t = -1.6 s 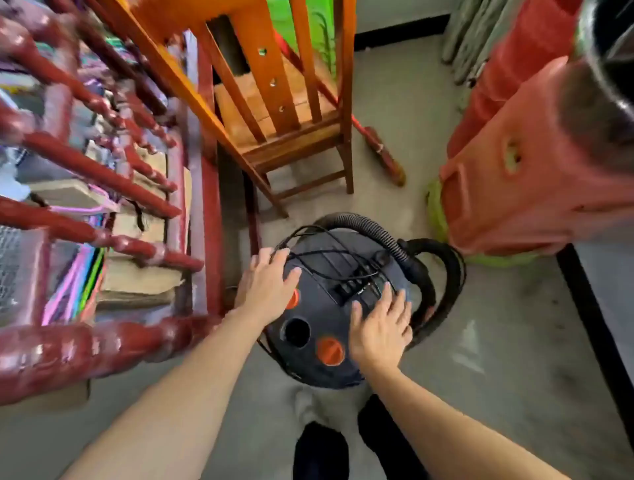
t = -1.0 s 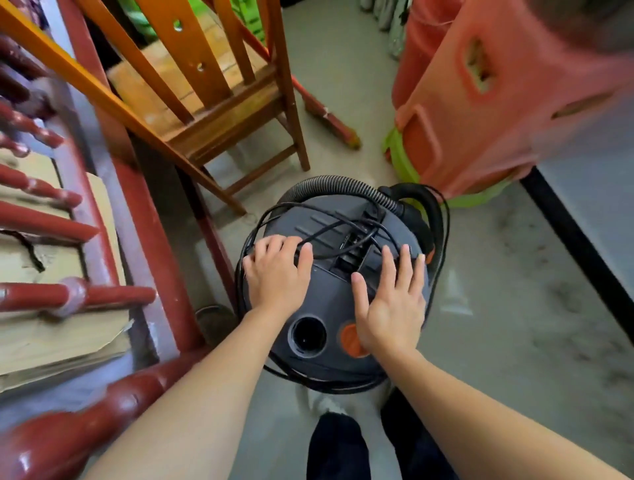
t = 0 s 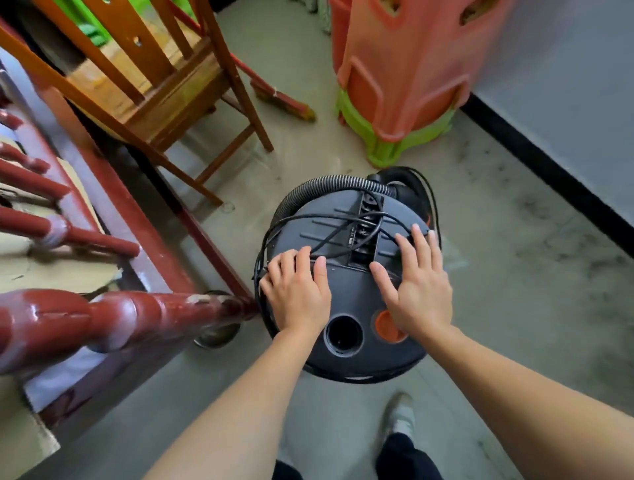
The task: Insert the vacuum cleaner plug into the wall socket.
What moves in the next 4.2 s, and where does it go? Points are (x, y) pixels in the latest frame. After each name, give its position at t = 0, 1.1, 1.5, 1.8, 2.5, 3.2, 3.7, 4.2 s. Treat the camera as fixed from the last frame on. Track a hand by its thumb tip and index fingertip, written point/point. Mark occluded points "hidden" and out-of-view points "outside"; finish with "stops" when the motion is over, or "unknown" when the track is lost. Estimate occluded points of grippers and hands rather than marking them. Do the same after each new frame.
grey canister vacuum cleaner: (349, 282) (279, 435) outside outside outside stops
black power cord with plug: (342, 230) (342, 230) (342, 230) (342, 230) (261, 463) outside outside outside
left hand: (320, 260)/(307, 255) (220, 479)/(231, 439) outside outside outside outside unknown
right hand: (376, 262)/(400, 236) outside outside outside outside outside unknown

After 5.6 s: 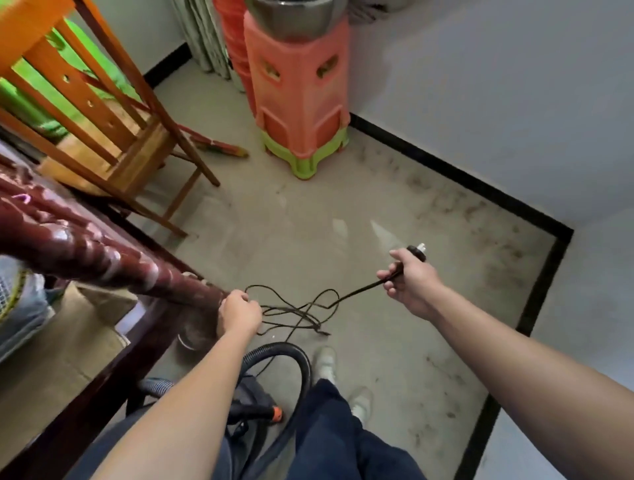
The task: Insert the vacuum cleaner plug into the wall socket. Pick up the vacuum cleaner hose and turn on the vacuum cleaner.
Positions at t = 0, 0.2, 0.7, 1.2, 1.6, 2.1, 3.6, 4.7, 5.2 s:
black power cord with plug: (332, 302) (345, 283) (497, 190) (522, 204) (526, 226) (506, 262) (493, 290) (379, 282) (380, 323)
left hand: (249, 303)/(248, 299) (283, 282)/(287, 278) (454, 213)/(441, 225) (548, 134)/(516, 144) (570, 154)/(547, 152) (554, 210)/(539, 207) (541, 242)/(530, 237) (372, 260)/(365, 247) (358, 303)/(352, 297)
right hand: (390, 255)/(392, 269) (399, 223)/(404, 235) outside outside outside (603, 282)/(598, 283) (597, 301)/(593, 306) (439, 251)/(434, 251) (434, 282)/(431, 282)

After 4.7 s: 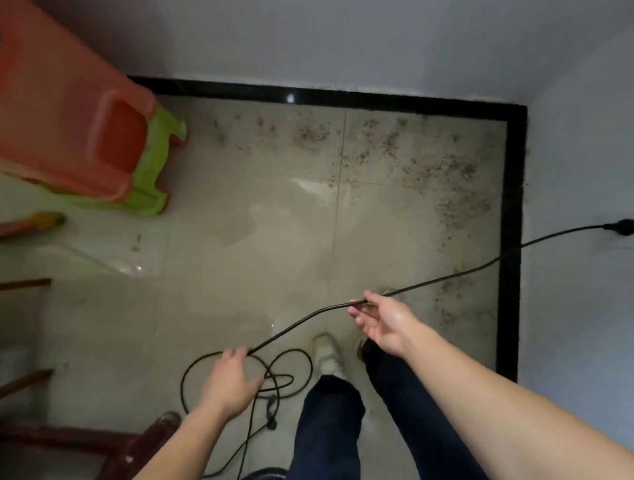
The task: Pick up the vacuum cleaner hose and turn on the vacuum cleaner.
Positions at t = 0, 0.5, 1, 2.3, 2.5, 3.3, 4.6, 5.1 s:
black power cord with plug: (317, 313) (343, 355) (291, 372) stops
left hand: (263, 371)/(249, 343) (274, 454)/(265, 435) outside outside outside outside outside outside
right hand: (360, 296)/(352, 303) (373, 345)/(369, 353) (365, 479)/(353, 472) outside outside outside outside outside

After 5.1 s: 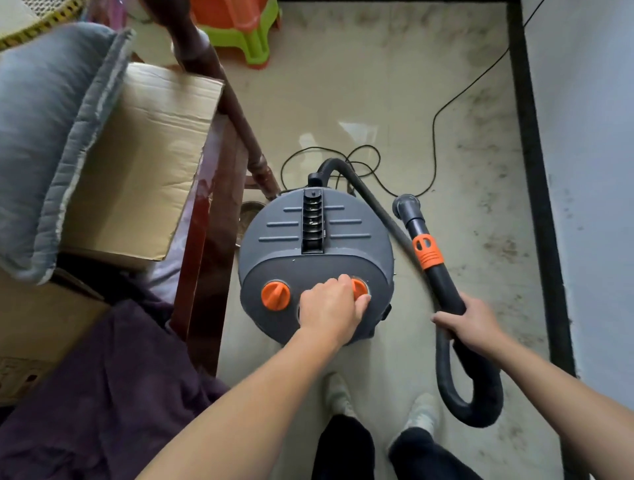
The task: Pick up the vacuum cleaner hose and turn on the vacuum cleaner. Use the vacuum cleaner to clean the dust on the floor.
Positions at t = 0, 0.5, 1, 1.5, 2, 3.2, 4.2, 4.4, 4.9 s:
ribbed vacuum hose with black and orange handle: (485, 386) (533, 374) outside outside outside outside (326, 1) (320, 13) (335, 11)
left hand: (365, 291)/(344, 292) (351, 294)/(347, 287) (490, 248)/(466, 241) outside/(596, 13) outside outside (317, 29)/(312, 23) (309, 41)/(302, 34) (317, 43)/(312, 37)
right hand: (433, 321)/(444, 316) (472, 309)/(483, 306) outside outside outside outside outside outside outside

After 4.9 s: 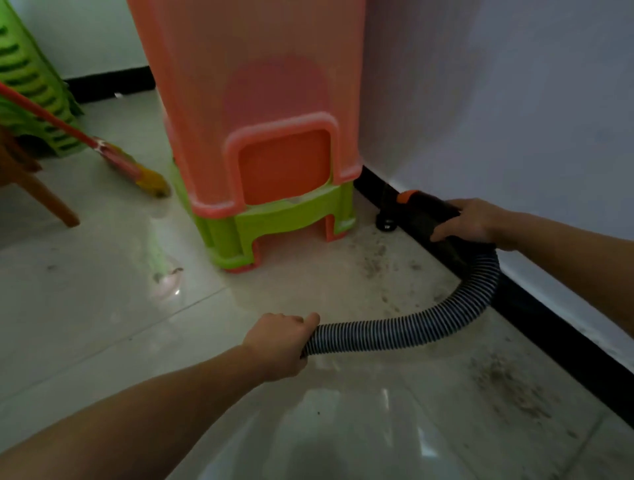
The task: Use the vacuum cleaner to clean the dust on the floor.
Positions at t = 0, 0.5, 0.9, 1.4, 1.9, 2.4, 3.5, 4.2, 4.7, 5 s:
ribbed vacuum hose with black and orange handle: (411, 330) (398, 332) (409, 362) (392, 392) (416, 350) (453, 364) (413, 376) (478, 430) (411, 398) (425, 413)
left hand: (308, 350)/(312, 325) (281, 334)/(287, 315) (292, 340)/(299, 321) (266, 354)/(276, 334) (296, 342)/(304, 323) (319, 345)/(329, 327) (284, 345)/(294, 326) (327, 370)/(338, 351) (278, 368)/(290, 349) (292, 381)/(303, 361)
right hand: (428, 237)/(435, 216) (435, 259)/(447, 256) (441, 281)/(446, 279) (415, 301)/(418, 299) (437, 257)/(455, 249) (464, 260)/(481, 244) (458, 294)/(466, 285) (511, 332)/(515, 324) (447, 304)/(453, 290) (446, 309)/(452, 290)

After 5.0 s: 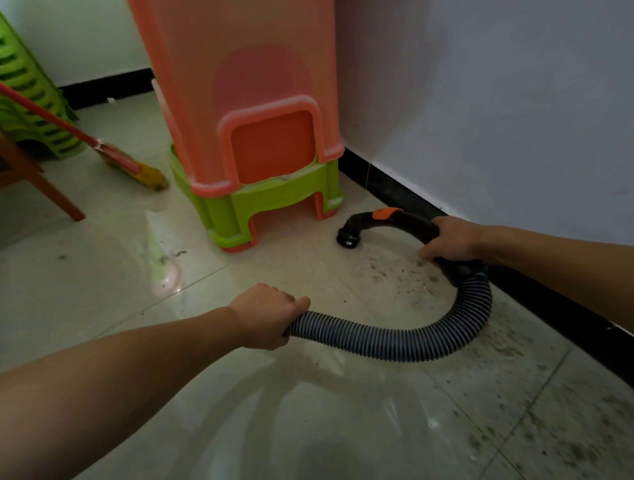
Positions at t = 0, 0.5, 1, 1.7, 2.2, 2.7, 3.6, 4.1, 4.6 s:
ribbed vacuum hose with black and orange handle: (406, 344) (421, 362) (432, 341) (364, 340) (461, 371) (464, 402) (474, 436) (489, 468) (458, 474)
left hand: (290, 328)/(299, 311) (295, 333)/(306, 313) (301, 329)/(310, 311) (222, 357)/(224, 337) (323, 320)/(325, 306) (314, 341)/(318, 326) (316, 357)/(325, 341) (320, 371)/(330, 352) (293, 372)/(302, 352)
right hand: (421, 258)/(426, 244) (433, 271)/(437, 256) (451, 258)/(462, 242) (379, 255)/(384, 239) (479, 276)/(498, 254) (519, 309)/(533, 296) (531, 336)/(541, 322) (551, 363)/(558, 344) (493, 353)/(498, 333)

